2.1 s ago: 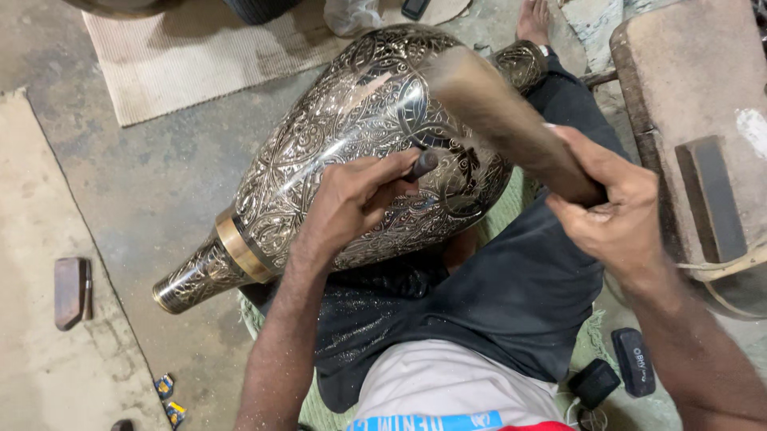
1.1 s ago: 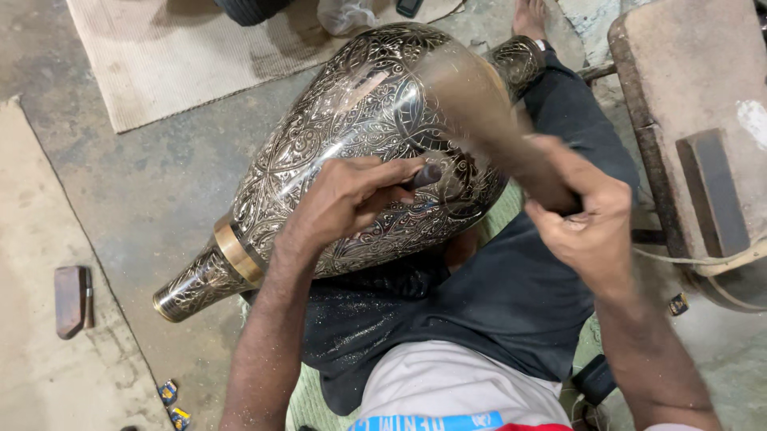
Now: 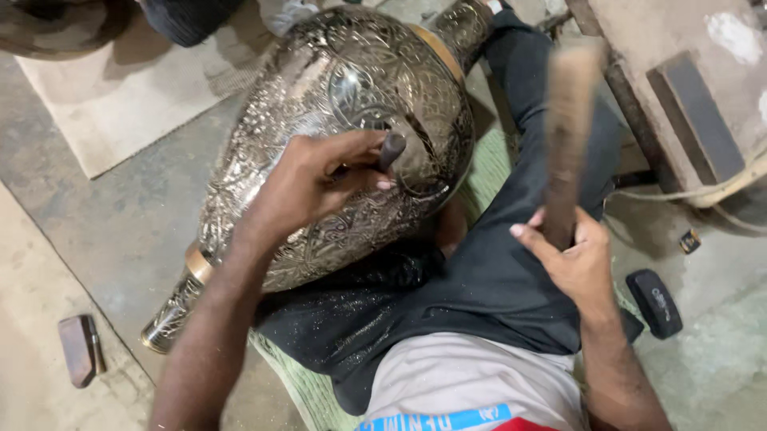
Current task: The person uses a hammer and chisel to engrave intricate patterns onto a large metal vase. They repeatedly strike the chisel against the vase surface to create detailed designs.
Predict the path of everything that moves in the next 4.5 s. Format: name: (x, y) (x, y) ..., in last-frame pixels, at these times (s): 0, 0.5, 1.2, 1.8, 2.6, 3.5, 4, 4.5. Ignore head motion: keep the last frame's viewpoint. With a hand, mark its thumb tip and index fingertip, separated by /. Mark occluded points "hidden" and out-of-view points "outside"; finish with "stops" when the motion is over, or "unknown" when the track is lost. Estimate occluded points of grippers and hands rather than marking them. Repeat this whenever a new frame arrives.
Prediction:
wooden mallet stick: (567, 146) (479, 193) (549, 162) (455, 182) (606, 200) (499, 187) (476, 180) (510, 172)
small metal chisel: (389, 152) (424, 179) (426, 181) (418, 187) (430, 191) (429, 179) stops
left hand: (384, 177)/(394, 142) (399, 197)/(422, 166) (403, 193)/(419, 172) (401, 198)/(421, 181) (397, 195)/(428, 182) (403, 194)/(426, 175) (402, 184)/(429, 166) (411, 187)/(427, 166)
right hand: (514, 223)/(532, 216) (495, 256)/(503, 235) (505, 223)/(518, 223) (491, 227)/(500, 210) (494, 216)/(515, 220) (484, 231)/(498, 230) (495, 238)/(506, 222) (498, 227)/(512, 218)

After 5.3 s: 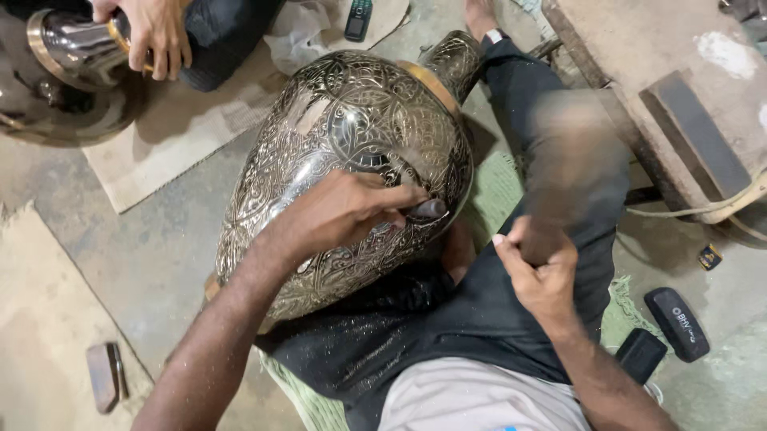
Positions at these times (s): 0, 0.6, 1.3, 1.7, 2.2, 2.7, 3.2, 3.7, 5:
wooden mallet stick: (556, 180) (475, 220) (494, 233) (477, 226) (667, 120) (599, 49) (449, 105) (393, 118) (299, 194)
small metal chisel: (425, 210) (422, 211) (418, 213) (293, 133) (232, 379) (257, 354) (298, 210) (316, 207) (330, 238)
left hand: (407, 218)/(426, 193) (402, 217)/(424, 199) (403, 222)/(429, 203) (310, 151)/(320, 137) (255, 376)/(238, 370) (276, 356)/(256, 345) (324, 217)/(306, 202) (338, 208)/(303, 189) (339, 210)/(329, 204)
right hand: (499, 228)/(511, 236) (493, 246)/(501, 236) (520, 266)/(526, 248) (498, 275)/(511, 256) (559, 165)/(580, 161) (542, 149)/(549, 114) (490, 162)/(502, 122) (469, 122)/(460, 84) (375, 119)/(357, 109)

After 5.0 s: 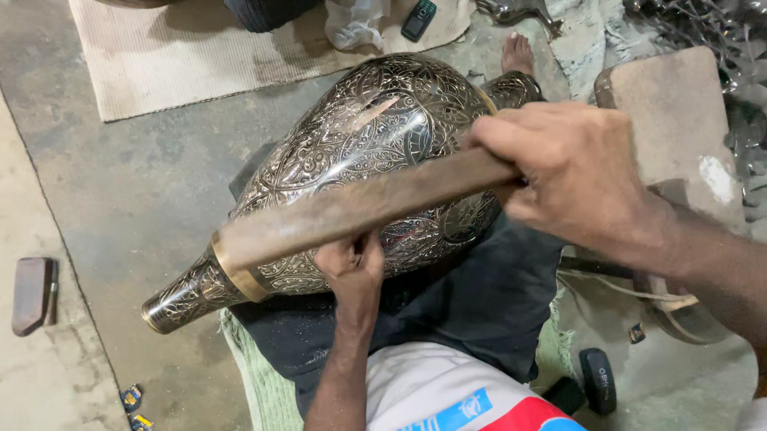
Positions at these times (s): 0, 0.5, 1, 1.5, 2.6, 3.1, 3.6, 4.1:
wooden mallet stick: (378, 200) (425, 185) (443, 172) (462, 153) (491, 175) (480, 188) (517, 149) (475, 190)
small metal chisel: (360, 243) (360, 238) (367, 210) (362, 213) (409, 196) (413, 193) (417, 190) hidden
left hand: (376, 218)/(371, 210) (373, 221)/(373, 212) (376, 217)/(374, 204) (380, 217)/(367, 194) (402, 213)/(409, 180) (406, 212)/(414, 189) (405, 214)/(416, 183) (409, 214)/(420, 192)
right hand: (485, 158)/(478, 145) (536, 158)/(527, 148) (544, 167)/(534, 145) (552, 159)/(550, 141) (548, 209)/(554, 186) (562, 202)/(552, 186) (528, 195)/(537, 177) (550, 202)/(539, 188)

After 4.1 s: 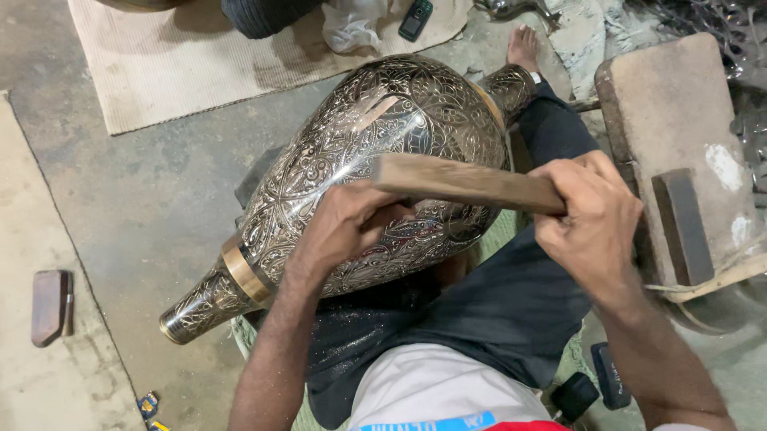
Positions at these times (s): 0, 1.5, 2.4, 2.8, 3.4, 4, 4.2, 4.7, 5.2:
wooden mallet stick: (473, 184) (511, 168) (621, 126) (541, 146) (459, 130) (324, 41) (348, 177) (388, 168) (378, 145)
small metal chisel: hidden (406, 189) (83, 300) (273, 215) (367, 195) (354, 201) (357, 207) (364, 207) (360, 201)
left hand: (408, 210)/(417, 187) (396, 207)/(406, 178) (105, 277)/(82, 288) (300, 229)/(283, 214) (380, 208)/(366, 177) (371, 211)/(363, 191) (368, 216)/(365, 201) (373, 216)/(368, 202) (370, 209)/(367, 193)
right hand: (548, 194)/(537, 181) (558, 196)/(559, 180) (580, 191)/(594, 182) (563, 208)/(575, 176) (546, 159)/(550, 123) (438, 121)/(437, 98) (474, 112)/(443, 98) (485, 115)/(487, 112) (503, 139)/(490, 128)

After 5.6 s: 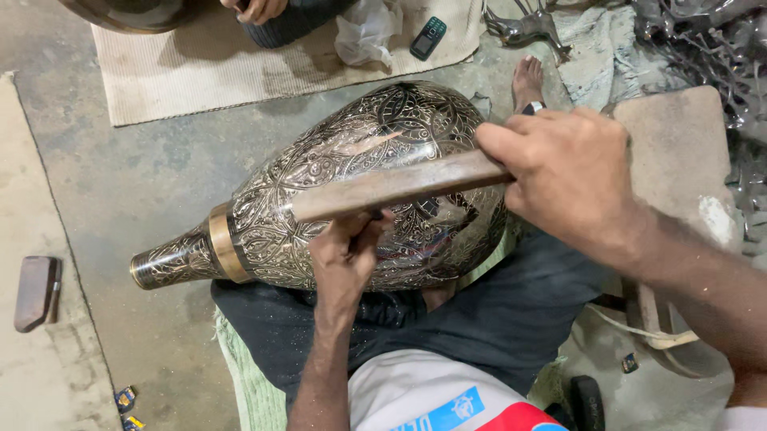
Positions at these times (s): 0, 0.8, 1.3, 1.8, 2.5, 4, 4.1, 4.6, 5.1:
wooden mallet stick: (407, 183) (402, 178) (409, 191) (435, 175) (445, 165) (420, 194) (440, 157) (449, 176) (470, 188)
small metal chisel: (374, 215) (378, 211) (381, 211) (384, 210) (368, 201) hidden (377, 206) (379, 209) hidden
left hand: (374, 217)/(374, 205) (381, 216)/(383, 201) (382, 216)/(389, 212) (385, 222)/(389, 206) (381, 215)/(379, 190) (382, 221)/(388, 206) (382, 222)/(387, 203) (378, 219)/(387, 209) (375, 222)/(389, 202)
right hand: (513, 160)/(502, 146) (505, 192)/(471, 151) (514, 173)/(491, 150) (527, 179)/(509, 151) (513, 193)/(516, 161) (523, 191)/(505, 160) (514, 198)/(497, 161) (535, 177)/(515, 148) (553, 191)/(538, 168)

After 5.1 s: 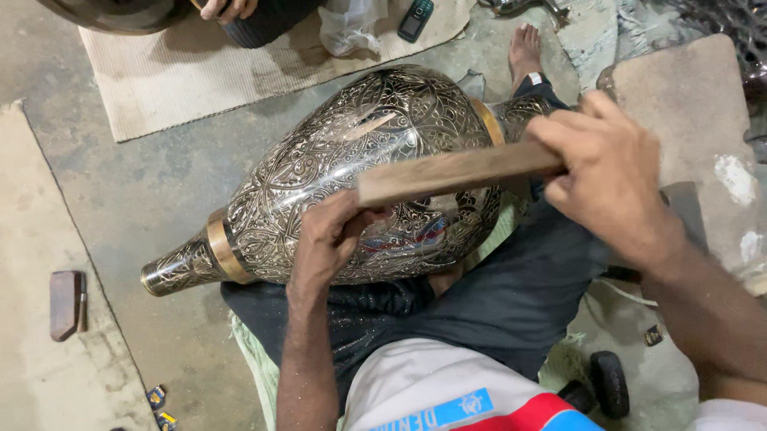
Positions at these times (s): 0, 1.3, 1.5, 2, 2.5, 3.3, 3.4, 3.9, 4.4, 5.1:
wooden mallet stick: (465, 170) (438, 144) (428, 142) (375, 115) (390, 168) (385, 174) (381, 149) (392, 183) (400, 156) (451, 144)
small metal chisel: hidden (358, 188) (356, 193) (358, 191) (371, 202) (378, 205) (372, 195) (376, 198) (379, 200) (367, 180)
left hand: (371, 214)/(382, 193) (367, 200)/(366, 174) (368, 209)/(366, 181) (369, 210)/(369, 194) (369, 203)/(374, 188) (376, 208)/(381, 196) (376, 209)/(381, 199) (377, 214)/(381, 197) (371, 214)/(378, 193) (385, 196)/(376, 172)
right hand: (554, 164)/(534, 142) (521, 169)/(523, 132) (515, 143)/(504, 120) (480, 146)/(472, 111) (504, 145)/(486, 126) (495, 161)/(482, 133) (475, 168)/(471, 139) (502, 175)/(484, 144) (496, 169)/(487, 150) (538, 166)/(536, 139)

